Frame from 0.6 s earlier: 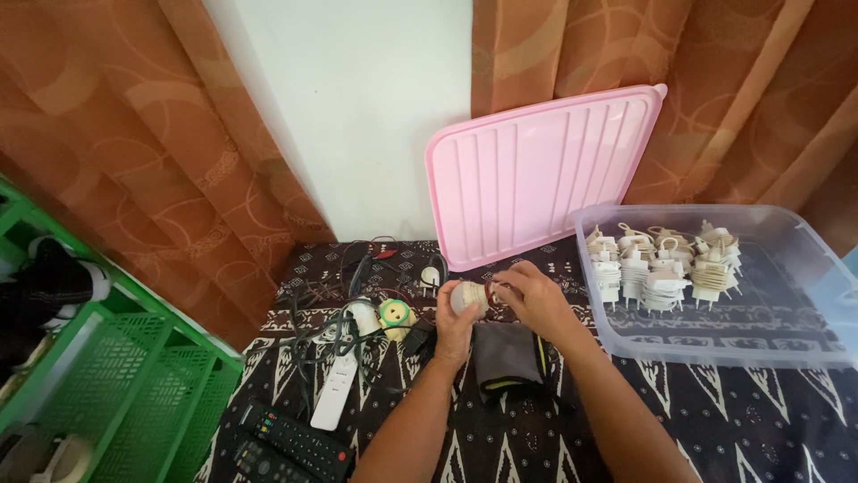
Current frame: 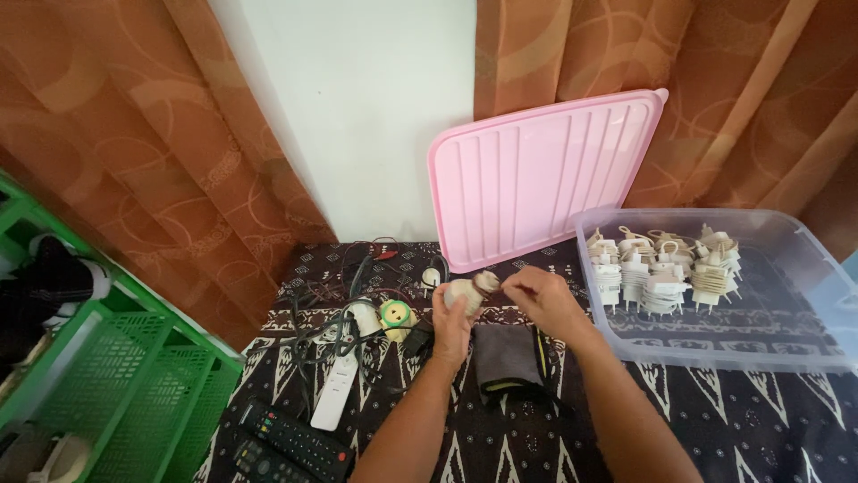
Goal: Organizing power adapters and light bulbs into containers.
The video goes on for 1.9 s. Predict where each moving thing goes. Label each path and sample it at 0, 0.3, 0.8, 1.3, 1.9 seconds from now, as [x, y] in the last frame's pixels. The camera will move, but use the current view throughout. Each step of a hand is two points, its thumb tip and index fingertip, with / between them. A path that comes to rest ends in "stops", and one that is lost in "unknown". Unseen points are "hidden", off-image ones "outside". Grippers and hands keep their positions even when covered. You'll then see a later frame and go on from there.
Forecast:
white light bulb with socket adapter: [468, 293] [456, 293] [481, 307] [480, 300] [452, 285]
left hand: [461, 297]/[452, 286] [432, 289]/[453, 279] [477, 309]/[476, 283] [479, 307]/[471, 280] [434, 280]/[447, 271]
right hand: [508, 291]/[507, 289] [518, 297]/[518, 288] [504, 316]/[496, 285] [508, 299]/[502, 288] [518, 299]/[515, 292]

